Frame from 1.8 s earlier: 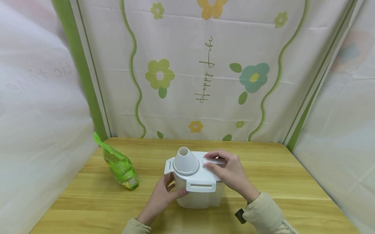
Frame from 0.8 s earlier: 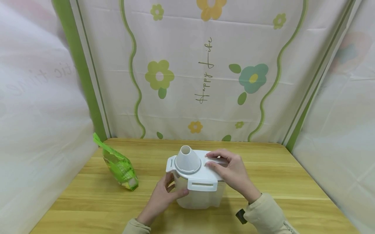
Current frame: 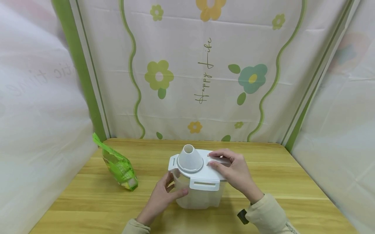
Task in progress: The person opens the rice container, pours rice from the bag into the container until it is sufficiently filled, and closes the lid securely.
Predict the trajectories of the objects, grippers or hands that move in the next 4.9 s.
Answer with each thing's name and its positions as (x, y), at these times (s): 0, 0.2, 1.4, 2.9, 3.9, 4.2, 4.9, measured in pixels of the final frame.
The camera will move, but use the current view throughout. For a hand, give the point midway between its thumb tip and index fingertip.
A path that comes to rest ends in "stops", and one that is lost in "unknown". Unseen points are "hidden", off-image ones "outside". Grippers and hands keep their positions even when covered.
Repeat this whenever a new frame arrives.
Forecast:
white container lid with spout: (201, 166) (202, 166) (205, 165) (214, 163) (226, 162) (228, 161) (229, 160)
right hand: (210, 161) (211, 161) (216, 160) (225, 158) (237, 157) (239, 157) (241, 156)

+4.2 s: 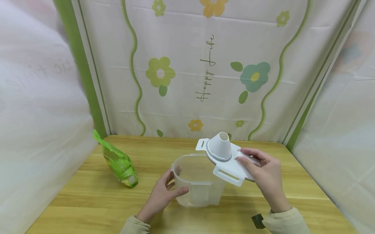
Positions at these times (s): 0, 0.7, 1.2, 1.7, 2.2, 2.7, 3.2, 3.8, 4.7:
white container lid with spout: (230, 159) (231, 159) (243, 160) (270, 160) (274, 162) (276, 169) (275, 173) (273, 179) (272, 179)
right hand: (241, 156) (243, 155) (255, 158) (281, 161) (286, 164) (286, 170) (286, 175) (282, 180) (284, 173)

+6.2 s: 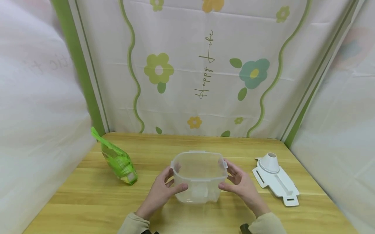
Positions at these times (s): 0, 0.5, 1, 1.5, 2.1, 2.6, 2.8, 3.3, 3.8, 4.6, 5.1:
left hand: (182, 175) (182, 174) (183, 175) (183, 175) (182, 175) (181, 174) (176, 171) (131, 161) (87, 162) (97, 162) (106, 162)

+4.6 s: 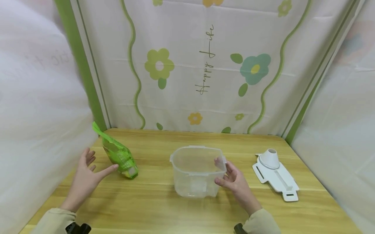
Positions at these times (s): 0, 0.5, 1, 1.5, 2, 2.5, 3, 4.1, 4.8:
left hand: (98, 157) (106, 156) (109, 155) (109, 154) (111, 154) (114, 155) (116, 155) stops

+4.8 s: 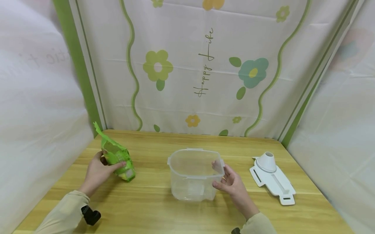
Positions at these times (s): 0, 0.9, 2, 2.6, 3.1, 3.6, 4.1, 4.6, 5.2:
green rice bag: (117, 156) (116, 157) (120, 155) (131, 150) (138, 145) (144, 142) (151, 142) (165, 139) (184, 139)
left hand: (115, 156) (112, 156) (119, 155) (131, 150) (139, 145) (145, 142) (152, 144) (163, 140) (176, 141)

